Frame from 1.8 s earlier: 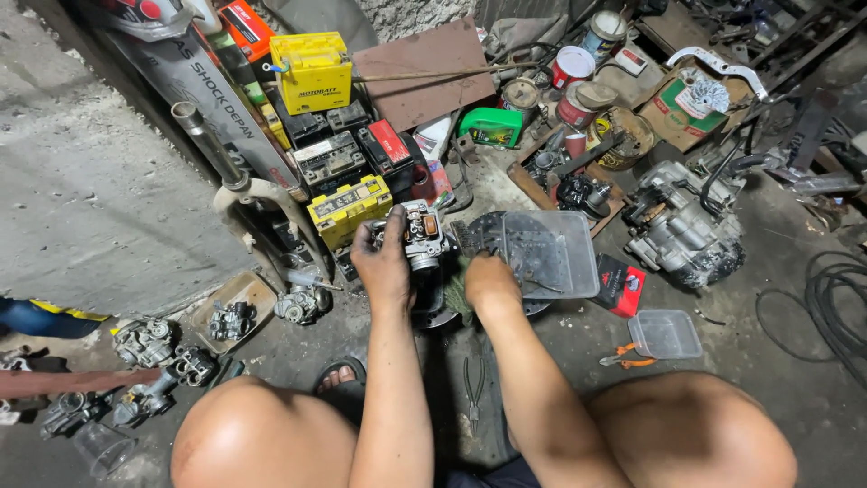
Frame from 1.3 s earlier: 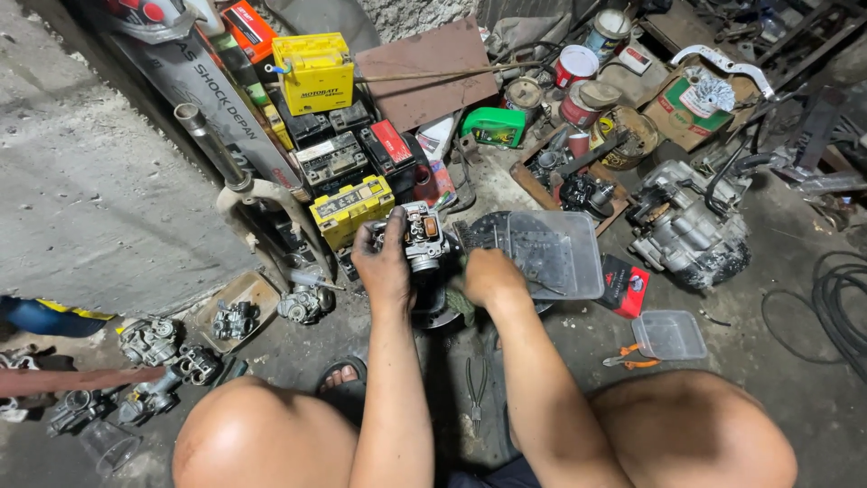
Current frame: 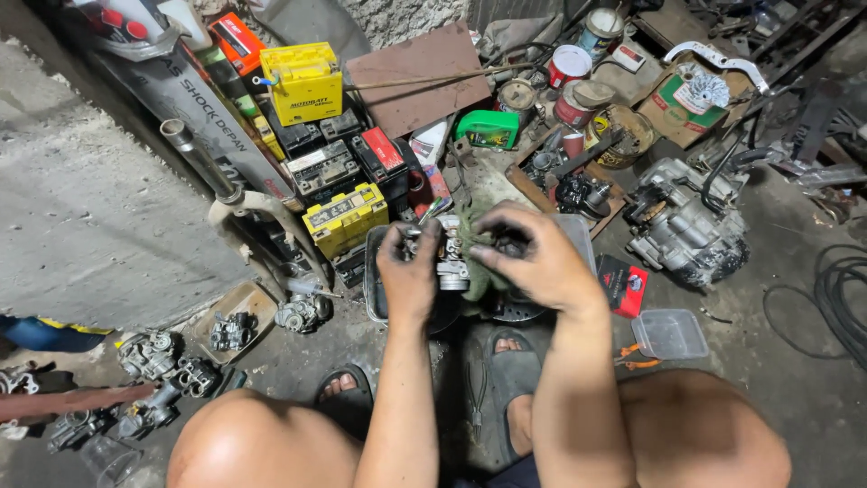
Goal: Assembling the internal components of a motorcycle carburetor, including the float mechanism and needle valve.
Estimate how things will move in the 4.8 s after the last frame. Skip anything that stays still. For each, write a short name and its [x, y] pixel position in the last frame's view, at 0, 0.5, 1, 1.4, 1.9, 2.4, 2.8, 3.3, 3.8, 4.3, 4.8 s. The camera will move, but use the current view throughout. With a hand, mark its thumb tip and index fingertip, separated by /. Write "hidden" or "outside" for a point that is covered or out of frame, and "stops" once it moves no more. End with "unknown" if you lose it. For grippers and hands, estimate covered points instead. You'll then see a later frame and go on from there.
carburetor body with orange floats: [444, 251] [454, 253] [460, 273] [461, 273] [444, 252] [438, 237] [441, 241] [448, 258] [453, 249] [438, 239] [407, 233]
green rag: [481, 258] [485, 234] [482, 261] [485, 255] [480, 236] [469, 248] [472, 242] [437, 223] [456, 216] [502, 231] [472, 274]
left hand: [439, 220]/[429, 236] [442, 228]/[432, 241] [452, 258]/[438, 243] [447, 258]/[439, 245] [415, 236]/[420, 236] [427, 222]/[411, 233] [422, 225]/[408, 235] [424, 222]/[433, 239] [448, 235]/[442, 240] [398, 231]/[411, 231] [350, 227]/[379, 232]
right hand: [480, 256]/[477, 232] [491, 214]/[494, 201] [476, 235]/[469, 229] [483, 236]/[479, 232] [487, 228]/[483, 215] [468, 249]/[466, 226] [476, 224]/[470, 207] [450, 248]/[440, 237] [462, 233]/[455, 220] [527, 199]/[531, 189] [481, 246]/[476, 237]

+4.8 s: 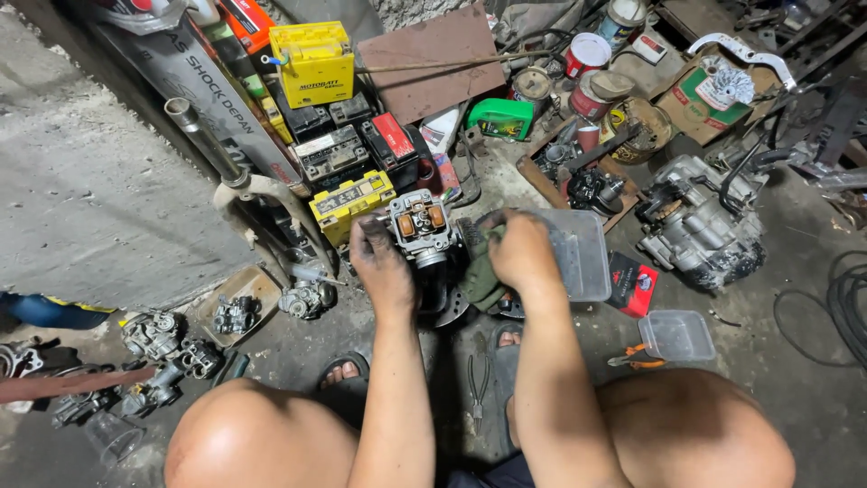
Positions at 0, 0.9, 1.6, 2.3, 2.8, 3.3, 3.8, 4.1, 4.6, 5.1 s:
carburetor body with orange floats: [420, 225] [396, 229] [403, 228] [404, 228] [406, 229] [408, 228] [409, 229] [408, 229] [408, 226] [417, 204]
green rag: [484, 268] [467, 292] stops
left hand: [361, 217]/[390, 222] [333, 216]/[369, 222] [347, 214]/[377, 219] [350, 216]/[382, 217] [351, 218]/[380, 218] [354, 217]/[381, 217] [357, 218]/[383, 219] [357, 216]/[384, 222] [346, 216]/[378, 224] [351, 197]/[384, 180]
right hand: [494, 240]/[489, 230] [463, 241]/[470, 240] [431, 244]/[431, 217] [430, 240]/[430, 219] [433, 240]/[433, 220] [439, 248]/[433, 219] [444, 220]/[435, 217] [442, 225]/[435, 217] [448, 218]/[432, 215] [449, 201]/[436, 191]

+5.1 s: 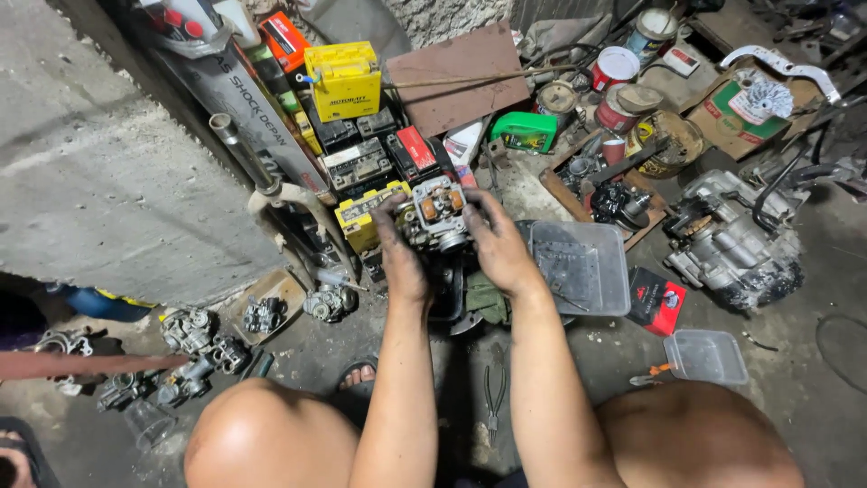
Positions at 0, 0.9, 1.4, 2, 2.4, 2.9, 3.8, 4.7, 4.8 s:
carburetor body with orange floats: [438, 211] [478, 184] [485, 177] [496, 163] [518, 161] [533, 166] [566, 162] stops
green rag: [488, 298] hidden hidden [471, 266] [488, 252] [503, 240] [453, 272] [481, 237] [480, 238]
left hand: [374, 202]/[407, 187] [497, 269]/[484, 246] [488, 286]/[485, 284] [432, 231]/[449, 237] [437, 205]/[461, 215] [485, 186]/[491, 188] [490, 252]/[477, 245] [494, 202]/[478, 203] [493, 210]/[476, 208]
right hand: [469, 209]/[457, 199] [512, 189]/[499, 172] [521, 182]/[513, 160] [545, 177]/[538, 152] [567, 172]/[560, 142] [581, 171]/[572, 140] [614, 173]/[607, 143] [612, 173]/[610, 151] [609, 174]/[606, 151]

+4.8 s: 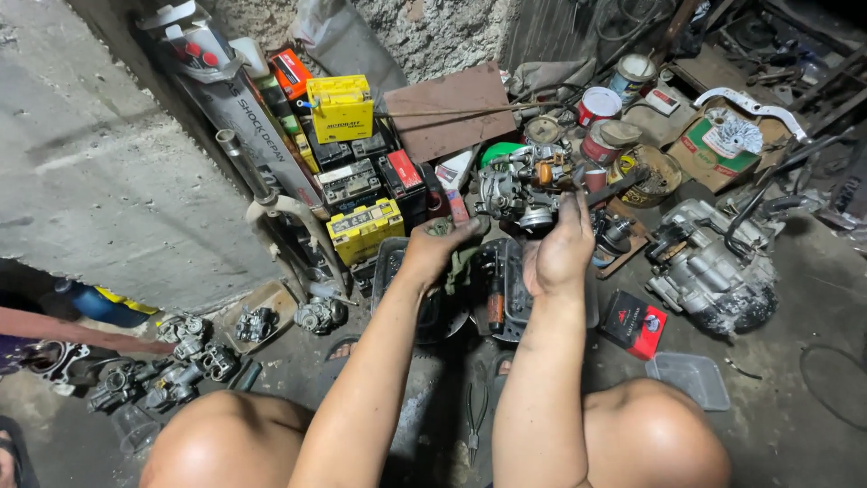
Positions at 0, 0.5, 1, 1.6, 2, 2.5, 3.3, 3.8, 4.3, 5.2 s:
carburetor body with orange floats: [528, 184] [505, 190] [494, 187] [486, 191] [485, 197] [484, 196] [481, 198] [481, 200] [495, 201] [454, 215]
green rag: [458, 251] [433, 275] [421, 265] [398, 250] [385, 245] [391, 250] [405, 261] [414, 268] [475, 263] [466, 294]
left hand: [471, 226]/[459, 225] [420, 214]/[433, 245] [400, 218]/[418, 238] [414, 238]/[407, 235] [402, 230]/[399, 246] [410, 246]/[405, 249] [406, 228]/[424, 262] [399, 240]/[421, 252] [488, 279]/[473, 249] [391, 195]/[421, 202]
right hand: [566, 191]/[564, 171] [547, 198]/[542, 178] [537, 196]/[532, 177] [529, 199]/[530, 178] [528, 201]/[533, 182] [527, 201]/[529, 181] [524, 203]/[531, 184] [525, 206]/[529, 188] [537, 206]/[540, 189] [482, 216]/[478, 204]

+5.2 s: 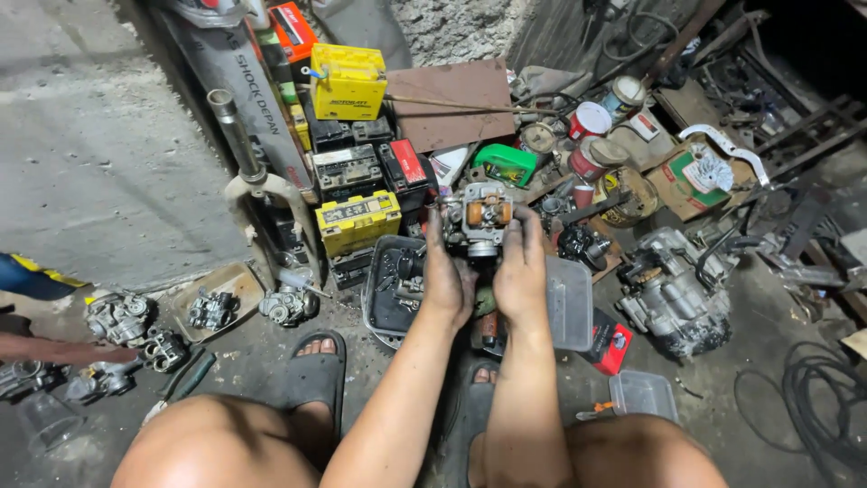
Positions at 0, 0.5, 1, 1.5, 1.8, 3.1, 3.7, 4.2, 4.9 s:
carburetor body with orange floats: [482, 218] [453, 229] [454, 227] [460, 230] [465, 228] [522, 214] [485, 221] [466, 225] [462, 228]
left hand: [429, 191]/[442, 197] [402, 198]/[440, 197] [398, 200]/[440, 197] [410, 204]/[440, 201] [400, 202]/[422, 204] [428, 250]/[437, 230] [416, 205]/[450, 198] [405, 193]/[435, 200] [401, 192]/[426, 201]
right hand: [510, 223]/[505, 208] [479, 237]/[480, 215] [470, 249]/[482, 216] [509, 235]/[491, 220] [444, 272]/[493, 209] [508, 245]/[541, 220] [473, 255]/[511, 217] [516, 238]/[508, 225] [514, 240]/[507, 226]

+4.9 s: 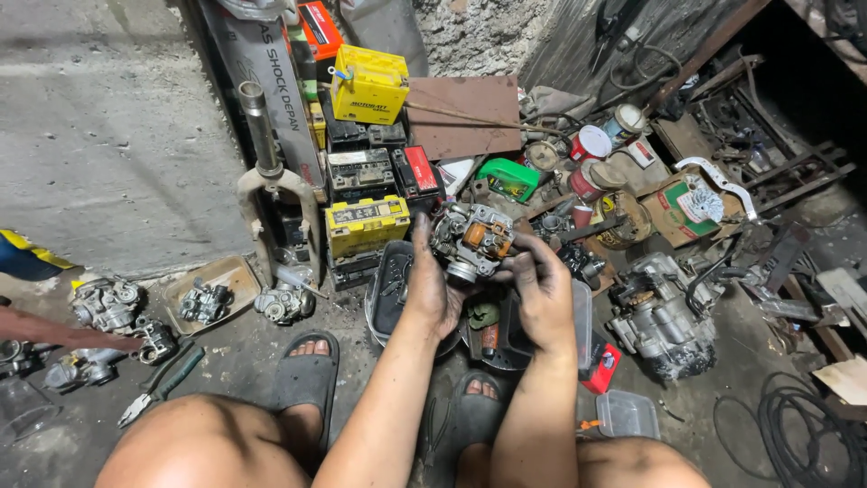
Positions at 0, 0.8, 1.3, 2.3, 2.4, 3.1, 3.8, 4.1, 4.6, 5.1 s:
carburetor body with orange floats: [474, 240] [459, 240] [377, 222] [374, 226] [375, 226] [376, 227] [420, 238] [422, 240] [387, 232] [410, 235]
silver carburetor float bowl: hidden hidden [417, 301] [414, 296] [413, 297] [425, 282] [481, 243] [486, 244] [469, 250] [473, 244]
left hand: [423, 200]/[439, 211] [410, 209]/[464, 216] [318, 190]/[368, 188] [314, 200]/[367, 198] [316, 201]/[368, 199] [318, 200]/[368, 200] [367, 219]/[410, 218] [368, 217]/[409, 212] [329, 209]/[371, 205] [353, 214]/[395, 207]
right hand: [524, 255]/[516, 241] [526, 247]/[501, 236] [459, 285]/[465, 260] [412, 306]/[421, 286] [412, 310]/[419, 290] [435, 297]/[440, 273] [476, 268]/[501, 242] [481, 269]/[504, 241] [466, 270]/[489, 247] [470, 269]/[496, 244]

